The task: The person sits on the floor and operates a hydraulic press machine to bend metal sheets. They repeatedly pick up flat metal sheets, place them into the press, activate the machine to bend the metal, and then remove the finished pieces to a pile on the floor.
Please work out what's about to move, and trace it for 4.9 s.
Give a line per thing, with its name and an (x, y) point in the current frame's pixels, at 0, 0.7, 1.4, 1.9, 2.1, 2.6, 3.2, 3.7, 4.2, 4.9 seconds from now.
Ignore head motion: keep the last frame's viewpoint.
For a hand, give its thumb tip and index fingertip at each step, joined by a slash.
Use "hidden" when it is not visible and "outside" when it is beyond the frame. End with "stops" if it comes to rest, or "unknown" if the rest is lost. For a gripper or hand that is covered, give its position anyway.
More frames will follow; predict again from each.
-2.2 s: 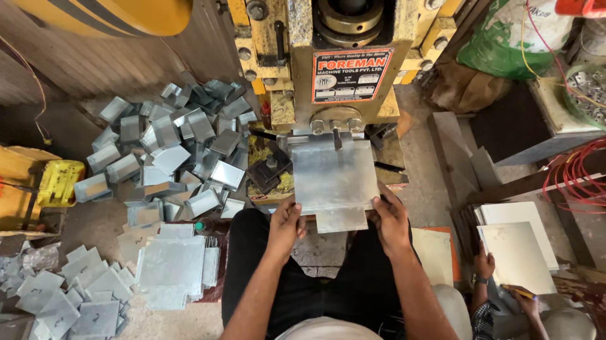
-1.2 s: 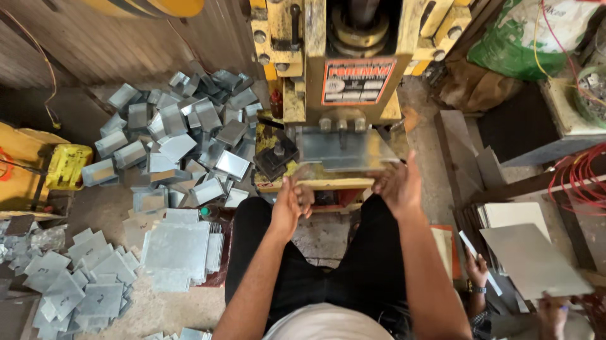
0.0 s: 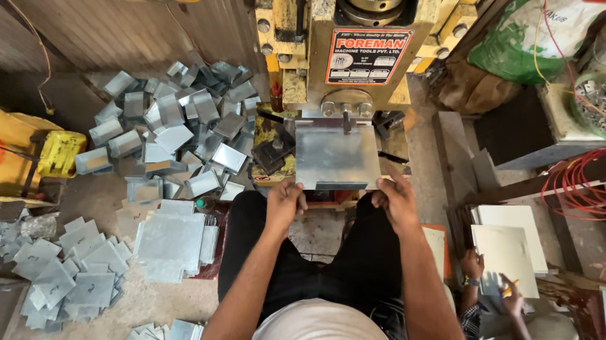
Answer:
notched galvanized metal sheet: (337, 156) (345, 150) (339, 152) (337, 150) (336, 150) (338, 143) (347, 173) (334, 140) (338, 141) (346, 173)
left hand: (301, 184)/(307, 182) (286, 170)/(311, 178) (311, 180)/(311, 167) (308, 186)/(313, 187) (328, 226)/(322, 237) (339, 152)/(341, 168) (285, 158)/(314, 162) (308, 165)/(297, 144) (313, 162)/(295, 145) (304, 193)/(308, 191)
right hand: (379, 182)/(378, 166) (399, 153)/(385, 156) (349, 186)/(340, 184) (342, 180)/(338, 179) (341, 181)/(341, 180) (360, 182)/(354, 182) (380, 168)/(379, 158) (348, 166)/(368, 146) (353, 162)/(372, 143) (382, 178)/(384, 177)

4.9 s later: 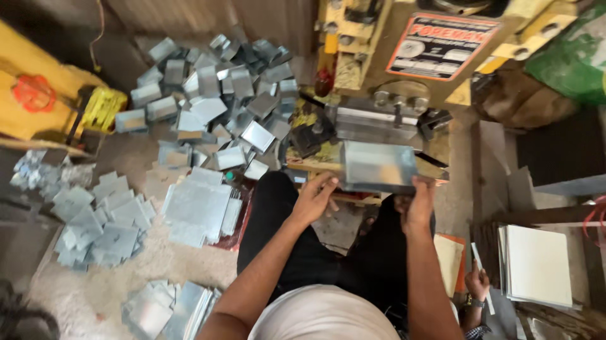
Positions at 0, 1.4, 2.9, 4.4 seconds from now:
notched galvanized metal sheet: (198, 207) (197, 211) (222, 179) (366, 155)
left hand: (335, 180)/(338, 178) (205, 249)/(164, 231) (166, 195)/(171, 193) (324, 175)/(332, 166)
right hand: (417, 176)/(418, 176) (314, 221)/(307, 212) (318, 223)/(311, 216) (411, 177)/(406, 164)

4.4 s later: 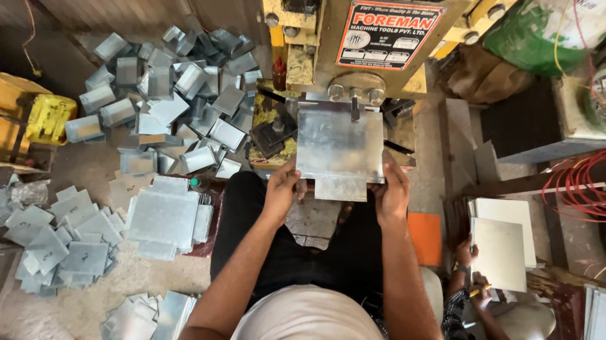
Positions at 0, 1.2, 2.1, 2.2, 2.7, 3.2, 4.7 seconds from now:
notched galvanized metal sheet: (340, 146) (332, 146) (339, 143) (339, 140) (342, 139) (364, 135) (345, 118)
left hand: (299, 170)/(306, 160) (325, 177)/(320, 161) (298, 160)/(305, 150) (297, 159)/(305, 152) (284, 149)/(301, 146) (307, 157)/(322, 154) (339, 192)/(333, 181)
right hand: (387, 165)/(380, 152) (375, 216)/(363, 206) (384, 176)/(380, 161) (389, 172)/(381, 158) (407, 164)/(382, 156) (399, 146)/(396, 139) (352, 167)/(351, 162)

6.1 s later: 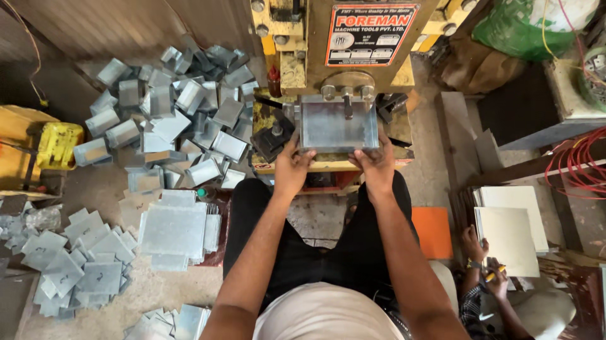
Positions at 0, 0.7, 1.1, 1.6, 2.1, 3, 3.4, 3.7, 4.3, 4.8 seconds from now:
notched galvanized metal sheet: (339, 126) (344, 130) (344, 168) (239, 155) hidden hidden hidden hidden hidden hidden
green-capped bottle of brown liquid: (208, 195) (208, 195) (208, 195) (209, 197) (210, 198) (139, 240) (111, 276) (131, 273) (102, 260) (119, 183)
left hand: (313, 154)/(300, 131) (321, 149)/(300, 122) (296, 177)/(305, 190) (224, 183)/(221, 171) (219, 194)/(205, 184) (135, 244)/(125, 241) (109, 275)/(95, 276) (129, 269)/(118, 272) (104, 255)/(91, 257) (122, 179)/(115, 180)
right hand: (358, 153)/(376, 131) (359, 143)/(376, 121) (381, 170)/(386, 161) (325, 220)/(312, 205) (323, 221)/(315, 214) (308, 219)/(302, 216) (301, 221)/(295, 218) (296, 225)/(290, 222) (290, 224)/(286, 222) (278, 211)/(276, 210)

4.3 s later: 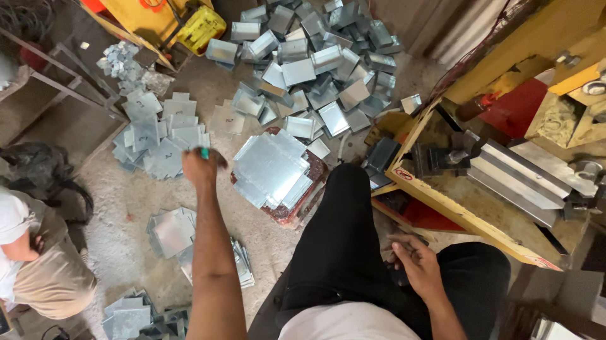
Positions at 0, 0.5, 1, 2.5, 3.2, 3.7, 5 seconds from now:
green-capped bottle of brown liquid: (214, 158) (264, 107) (266, 109) (268, 134) (92, 257) (106, 232) (107, 226)
left hand: (213, 153)/(204, 148) (261, 100)/(255, 97) (271, 108)/(266, 101) (249, 135)/(240, 128) (77, 249)/(62, 258) (86, 226)/(69, 234) (92, 219)/(78, 227)
right hand: (396, 244)/(389, 239) (386, 223)/(381, 219) (378, 212)/(374, 211) (386, 225)/(381, 222) (380, 225)/(383, 217) (389, 232)/(387, 230) (313, 180)/(309, 180)

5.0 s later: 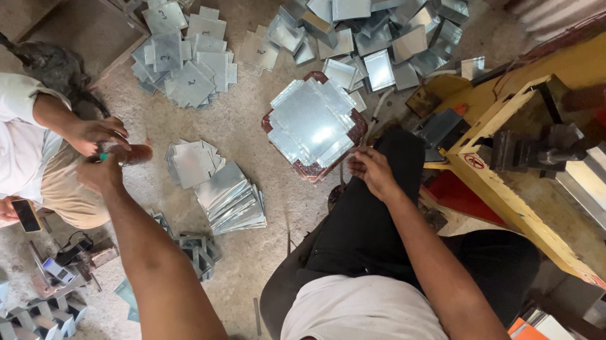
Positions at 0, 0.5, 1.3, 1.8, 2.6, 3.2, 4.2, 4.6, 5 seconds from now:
notched galvanized metal sheet: (310, 122) (310, 122) (309, 117) (306, 135) (480, 185) (523, 216) (539, 214) (542, 214) (530, 202)
green-capped bottle of brown liquid: (128, 154) (147, 101) stops
left hand: (114, 145)/(98, 151) (279, 153)/(255, 119) (298, 163)/(277, 127) (293, 152)/(293, 154) (445, 190)/(454, 187) (498, 216)/(498, 211) (519, 212)/(526, 208) (518, 197)/(515, 208) (534, 191)/(533, 211)
right hand: (359, 153)/(353, 152) (357, 155)/(351, 152) (360, 155)/(355, 153) (368, 159)/(362, 155) (511, 263)/(516, 243) (573, 293)/(575, 271) (597, 292)/outside outside outside/(602, 247)

